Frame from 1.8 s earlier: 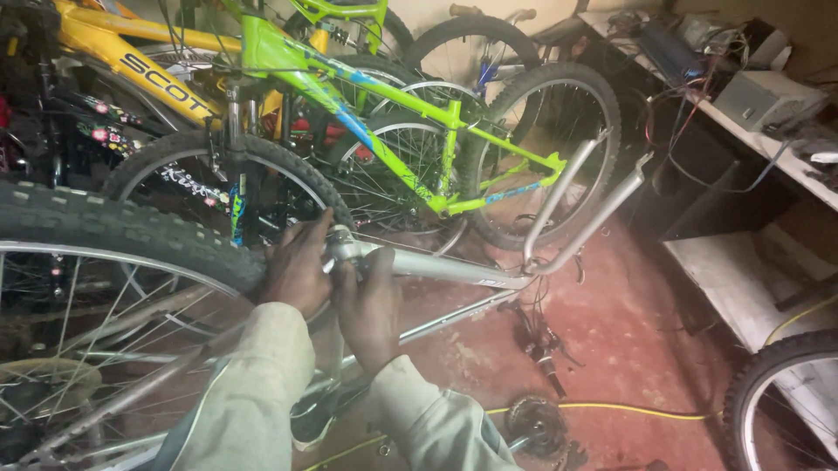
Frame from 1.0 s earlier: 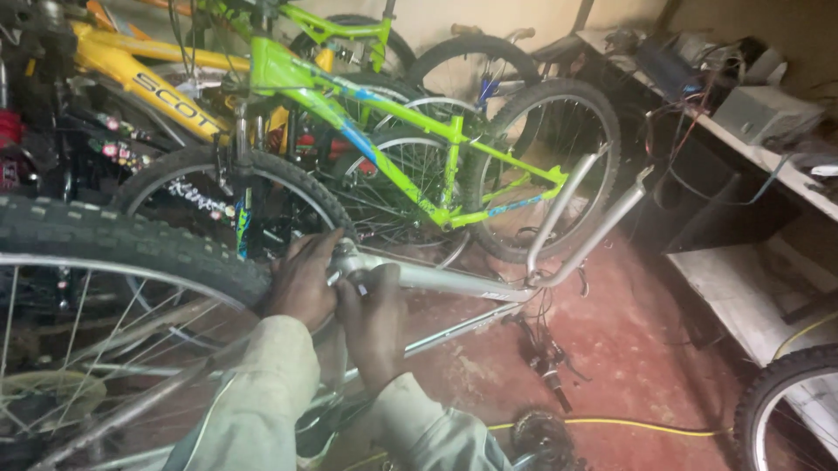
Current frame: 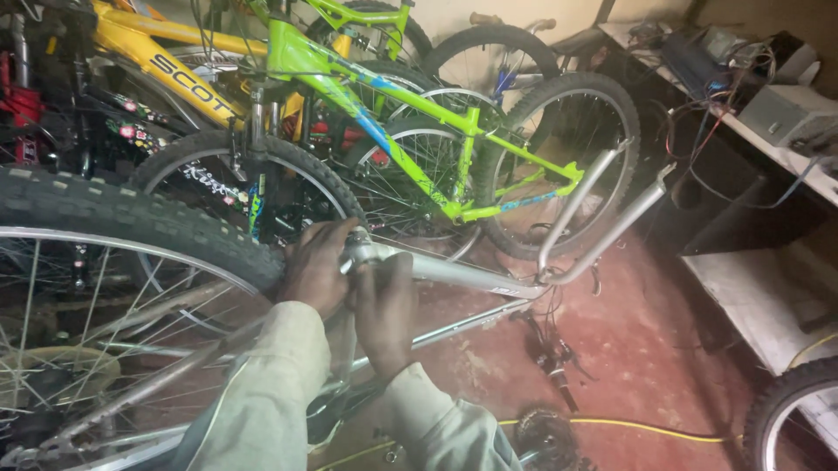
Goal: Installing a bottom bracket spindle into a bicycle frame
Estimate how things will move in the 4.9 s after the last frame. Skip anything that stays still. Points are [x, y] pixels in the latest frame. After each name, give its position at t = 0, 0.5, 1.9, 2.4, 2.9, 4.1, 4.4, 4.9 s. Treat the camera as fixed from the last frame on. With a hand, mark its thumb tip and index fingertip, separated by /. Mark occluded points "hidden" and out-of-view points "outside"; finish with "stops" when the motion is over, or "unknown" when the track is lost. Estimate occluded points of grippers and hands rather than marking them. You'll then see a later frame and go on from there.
right hand: [365, 266]/[382, 268] [359, 271]/[371, 265] [355, 272]/[370, 268] [357, 271]/[382, 265] [362, 270]/[383, 272] [357, 273]/[369, 270] [362, 270]/[380, 267] [364, 286]/[386, 273]

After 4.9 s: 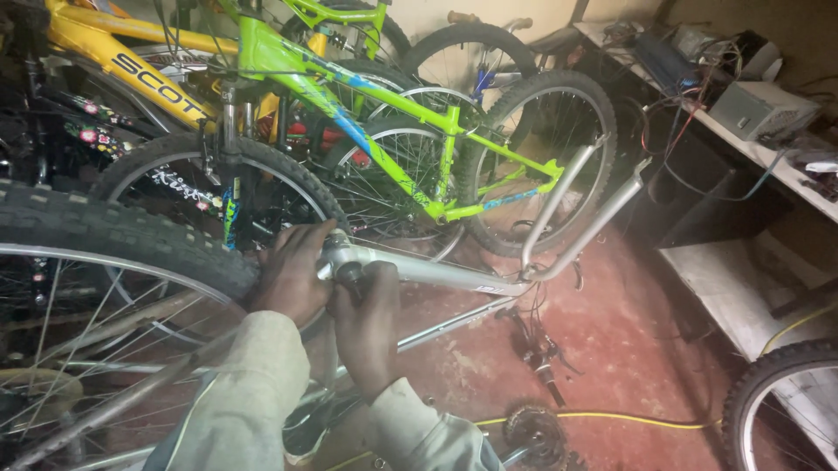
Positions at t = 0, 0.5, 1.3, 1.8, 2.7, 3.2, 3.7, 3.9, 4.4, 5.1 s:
dark bottom bracket spindle with threaded cup: [351, 276] [356, 275] [363, 298] [409, 316] [408, 325] [372, 358] [337, 373] [331, 358] [303, 347] [296, 348]
left hand: [326, 281]/[334, 225] [338, 283]/[335, 226] [332, 290]/[336, 218] [340, 282]/[337, 218] [325, 363]/[316, 325] [369, 397]/[354, 354] [330, 401]/[328, 363] [330, 406]/[320, 362] [325, 398]/[322, 364] [308, 399]/[298, 346]
right hand: [344, 289]/[366, 274] [342, 278]/[361, 271] [369, 314]/[378, 312] [405, 364]/[422, 337] [423, 361]/[408, 327] [380, 379]/[373, 344] [336, 399]/[334, 367] [334, 395]/[331, 364] [338, 373]/[328, 339] [324, 310]/[344, 275]

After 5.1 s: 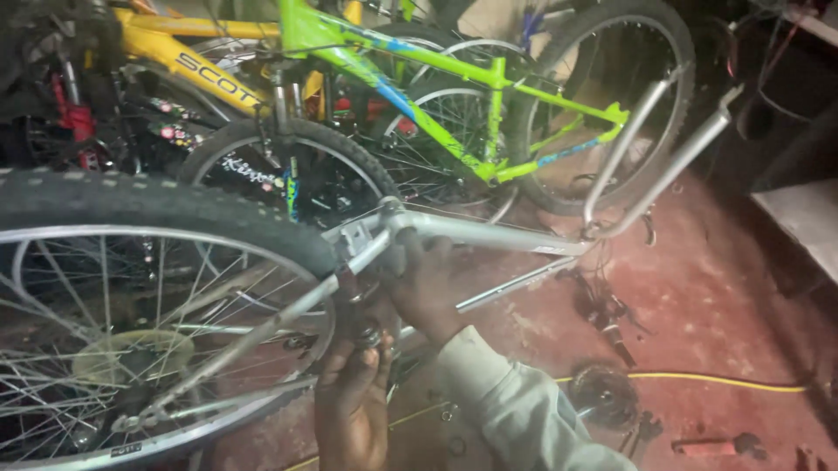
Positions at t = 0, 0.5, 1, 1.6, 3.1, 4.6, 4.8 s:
dark bottom bracket spindle with threaded cup: [359, 309] [360, 317] [371, 315] [380, 313] [372, 303] [381, 314] [396, 316]
left hand: [373, 353]/[360, 307] [365, 362]/[362, 342] [374, 364]/[368, 330] [385, 366]/[375, 334] [377, 354]/[365, 323] [384, 363]/[375, 316] [397, 359]/[390, 341]
right hand: [381, 275]/[397, 242] [372, 271]/[386, 258] [372, 273]/[384, 269] [372, 269]/[378, 255] [375, 267]/[378, 241] [543, 331]/[511, 290] [544, 317]/[502, 290]

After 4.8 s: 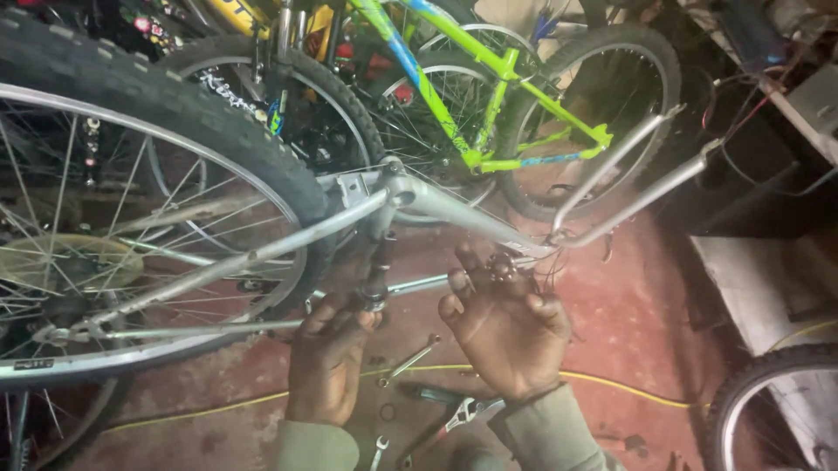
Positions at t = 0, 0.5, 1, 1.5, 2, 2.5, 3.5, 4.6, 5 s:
dark bottom bracket spindle with threaded cup: [377, 275] [421, 282] [449, 289] [450, 292] [453, 291] [457, 296] [436, 286] [419, 272] [416, 270]
caged ball bearing ring: [503, 268] [490, 272] [513, 260] [485, 266] [489, 263] [481, 267] [453, 266] [429, 252] [424, 254]
left hand: [371, 316]/[365, 297] [404, 324]/[400, 303] [430, 327]/[432, 301] [428, 328]/[432, 303] [429, 329]/[432, 307] [434, 334]/[436, 307] [419, 327]/[424, 302] [404, 317]/[399, 297] [402, 320]/[396, 297]
right hand: [532, 298]/[497, 266] [525, 283]/[492, 273] [548, 274]/[526, 274] [508, 276]/[486, 267] [499, 260]/[492, 253] [502, 257]/[480, 250] [462, 285]/[457, 238] [464, 303]/[441, 256] [461, 296]/[440, 251]

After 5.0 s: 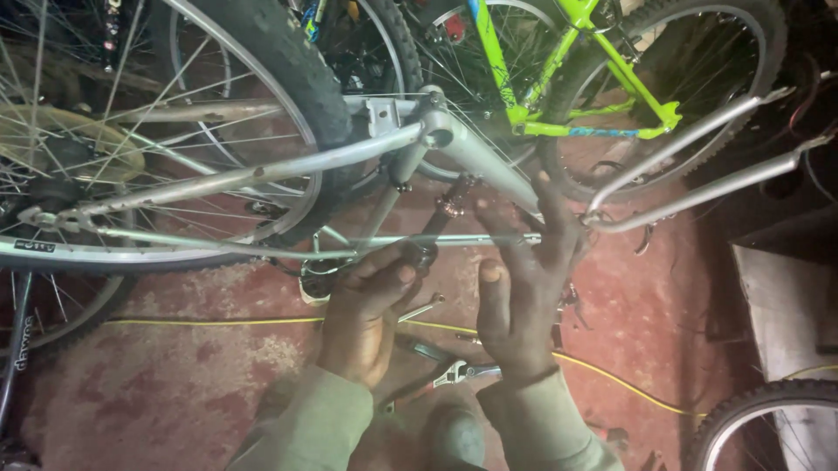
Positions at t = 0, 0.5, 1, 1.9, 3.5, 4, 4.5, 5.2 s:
dark bottom bracket spindle with threaded cup: [439, 222] [437, 222] [440, 226] [445, 241] [423, 220] [445, 234] [426, 223] [417, 226]
caged ball bearing ring: [450, 207] [446, 208] [450, 212] [454, 232] [431, 205] [456, 221] [436, 211] [428, 212]
left hand: [413, 275]/[411, 249] [411, 273]/[405, 248] [412, 274]/[412, 244] [422, 286]/[426, 249] [408, 276]/[402, 249] [423, 282]/[419, 249] [410, 271]/[394, 244] [397, 268]/[378, 248]
right hand: [492, 263]/[474, 205] [478, 274]/[467, 210] [473, 283]/[443, 240] [570, 243]/[506, 228] [541, 264]/[484, 211] [588, 221]/[503, 192] [519, 240]/[470, 195] [540, 230]/[465, 189]

